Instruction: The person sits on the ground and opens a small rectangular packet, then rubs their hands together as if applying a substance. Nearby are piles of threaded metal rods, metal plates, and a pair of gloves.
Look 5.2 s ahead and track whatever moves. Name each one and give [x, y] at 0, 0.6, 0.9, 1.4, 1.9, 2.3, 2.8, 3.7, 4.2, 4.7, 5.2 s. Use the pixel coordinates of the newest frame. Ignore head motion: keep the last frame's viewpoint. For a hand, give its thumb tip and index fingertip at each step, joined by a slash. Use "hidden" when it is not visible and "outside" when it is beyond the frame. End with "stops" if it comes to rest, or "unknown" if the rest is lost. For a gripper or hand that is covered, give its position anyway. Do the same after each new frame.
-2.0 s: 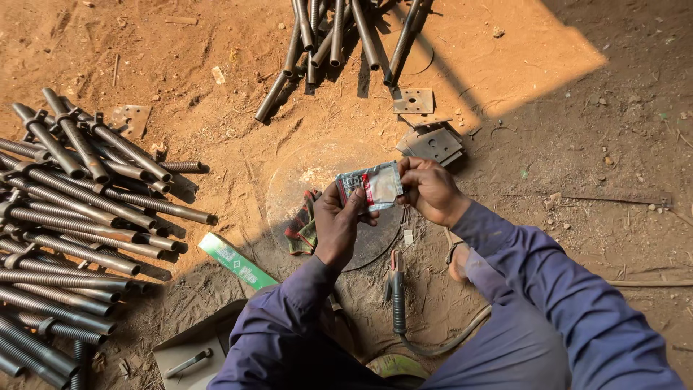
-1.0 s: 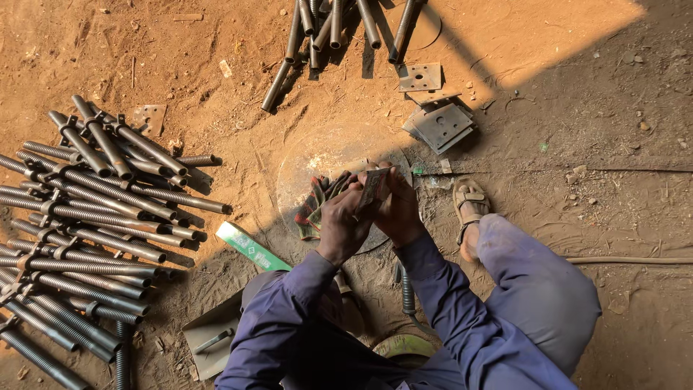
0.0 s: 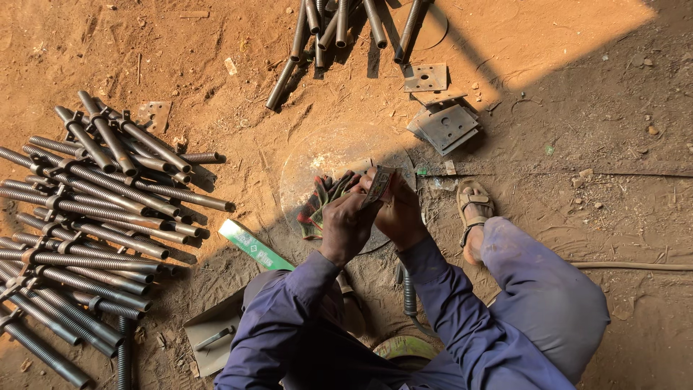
small printed foil packet: [378, 184] [390, 186] [395, 180] [397, 178] [394, 181] [396, 176] [402, 172] [397, 179] [399, 174] stops
left hand: [379, 203]/[374, 202] [392, 202]/[383, 206] [392, 202]/[391, 198] [395, 200]/[391, 199] [394, 205]/[395, 197] [400, 198]/[389, 202] [402, 195]/[396, 193] [399, 196]/[392, 198] [398, 197]/[393, 192] [397, 197]/[395, 192] [394, 192]/[390, 187]
right hand: [402, 175]/[380, 180] [405, 173]/[382, 179] [410, 173]/[390, 177] [414, 170]/[391, 175] [410, 171]/[388, 174] [412, 172]/[389, 173] [421, 165]/[395, 172] [415, 168]/[395, 173] stops

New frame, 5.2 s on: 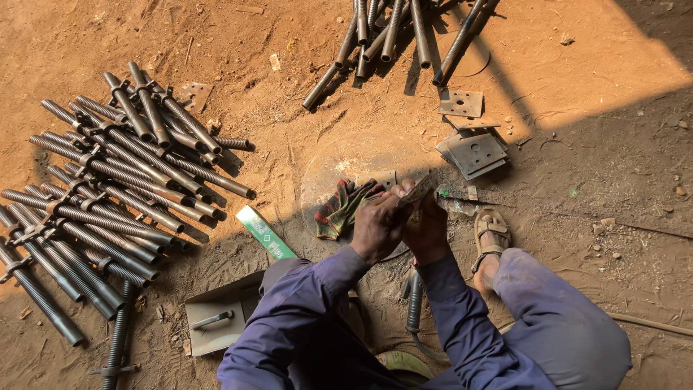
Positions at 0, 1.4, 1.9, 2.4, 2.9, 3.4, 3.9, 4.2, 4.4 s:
left hand: [412, 207]/[408, 202] [408, 207]/[405, 205] [408, 206]/[406, 207] [409, 208]/[404, 211] [408, 208]/[407, 204] [409, 209]/[399, 214] stops
right hand: [435, 184]/[412, 188] [432, 187]/[404, 191] [432, 189]/[405, 193] [433, 187]/[411, 196] [432, 186]/[404, 188] [429, 189]/[399, 190] [421, 190]/[396, 193] [431, 185]/[401, 189] [420, 196]/[398, 194]

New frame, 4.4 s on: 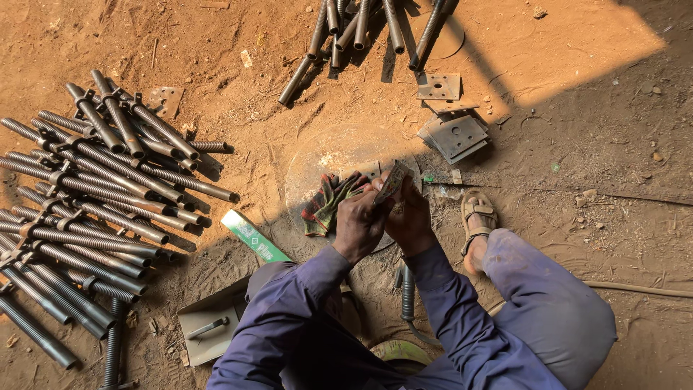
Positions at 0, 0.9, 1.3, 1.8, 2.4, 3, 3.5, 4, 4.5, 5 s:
small printed foil packet: [391, 182] [389, 181] [382, 174] [366, 178] [373, 185] [379, 186] [369, 191] [374, 279] hidden hidden
tiny white sachet: hidden hidden hidden [394, 163] [395, 179] [403, 176] [400, 173] [396, 170] [390, 173] [383, 175]
left hand: [394, 200]/[387, 201] [391, 199]/[386, 201] [386, 193]/[388, 203] [356, 180]/[357, 192] [370, 184]/[366, 184] [380, 195]/[381, 186] [375, 185]/[367, 191] [361, 281]/[374, 278] unknown
right hand: [404, 186]/[382, 186] [412, 177]/[386, 175] [426, 173]/[391, 168] [431, 170]/[400, 157] [412, 171]/[399, 173] [419, 168]/[408, 174] [404, 177]/[382, 178] [421, 164]/[399, 162] [412, 165]/[393, 164] [399, 176]/[388, 171]

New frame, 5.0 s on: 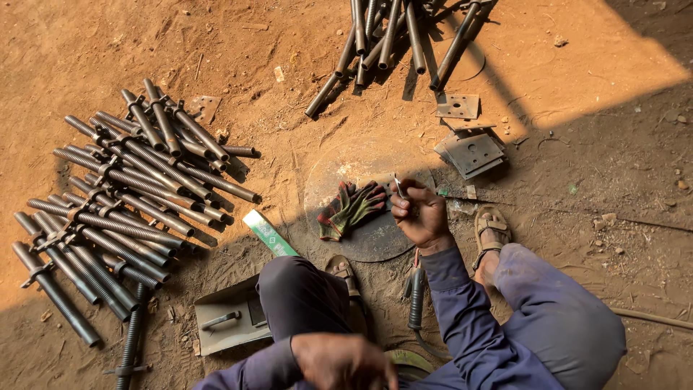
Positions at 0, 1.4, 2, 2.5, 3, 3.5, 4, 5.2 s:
tiny white sachet: [398, 187] [380, 196] [375, 194] hidden hidden hidden hidden hidden
right hand: [414, 189]/[403, 183] [391, 203]/[388, 203] [413, 190]/[396, 194] [428, 187]/[394, 182] [424, 188]/[390, 185] [419, 191]/[384, 188] [419, 189]/[385, 187] [435, 182]/[403, 179]

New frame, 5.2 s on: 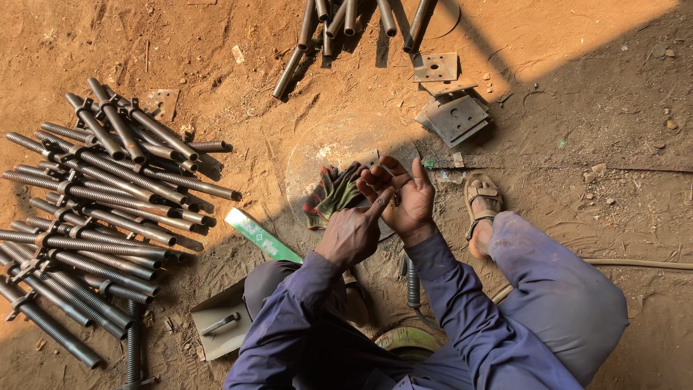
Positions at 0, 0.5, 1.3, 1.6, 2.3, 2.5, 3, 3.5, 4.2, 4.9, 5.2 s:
left hand: [367, 225]/[388, 188] [359, 351]/[381, 317] [381, 218]/[368, 185] [387, 211]/[369, 172] [380, 201]/[367, 176] [380, 195]/[374, 182] [378, 224]/[381, 201] [389, 230]/[387, 205] [391, 230]/[390, 215] [401, 253]/[401, 203] [394, 241]/[393, 216]
right hand: [420, 158]/[385, 159] [430, 152]/[398, 151] [434, 160]/[384, 137] [426, 162]/[377, 140] [412, 163]/[367, 155] [414, 163]/[367, 155] [397, 163]/[372, 150] [385, 167]/[393, 148] [384, 171]/[392, 151] [398, 166]/[404, 144] [384, 176]/[395, 153]

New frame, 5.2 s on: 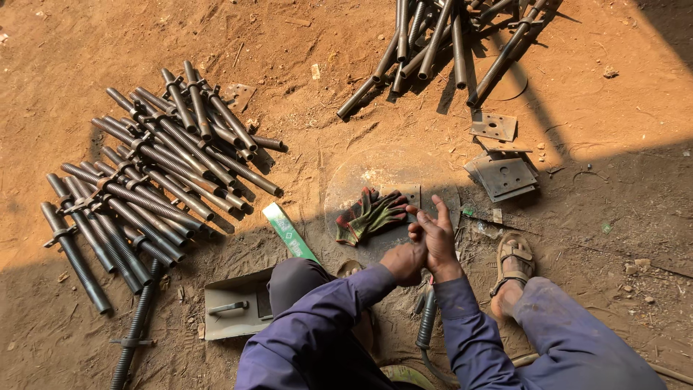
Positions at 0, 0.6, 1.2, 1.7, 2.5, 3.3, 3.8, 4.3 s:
left hand: [416, 275]/[421, 251] [416, 284]/[422, 255] [415, 265]/[418, 249] [414, 271]/[418, 253] [414, 265]/[417, 248] [413, 267]/[418, 249] [423, 288]/[434, 242] [418, 280]/[428, 249]
right hand: [424, 212]/[437, 194] [435, 208]/[445, 190] [418, 215]/[432, 195] [418, 214]/[431, 194] [419, 214]/[430, 196] [428, 208]/[430, 197] [449, 201]/[448, 189] [438, 206]/[443, 190]

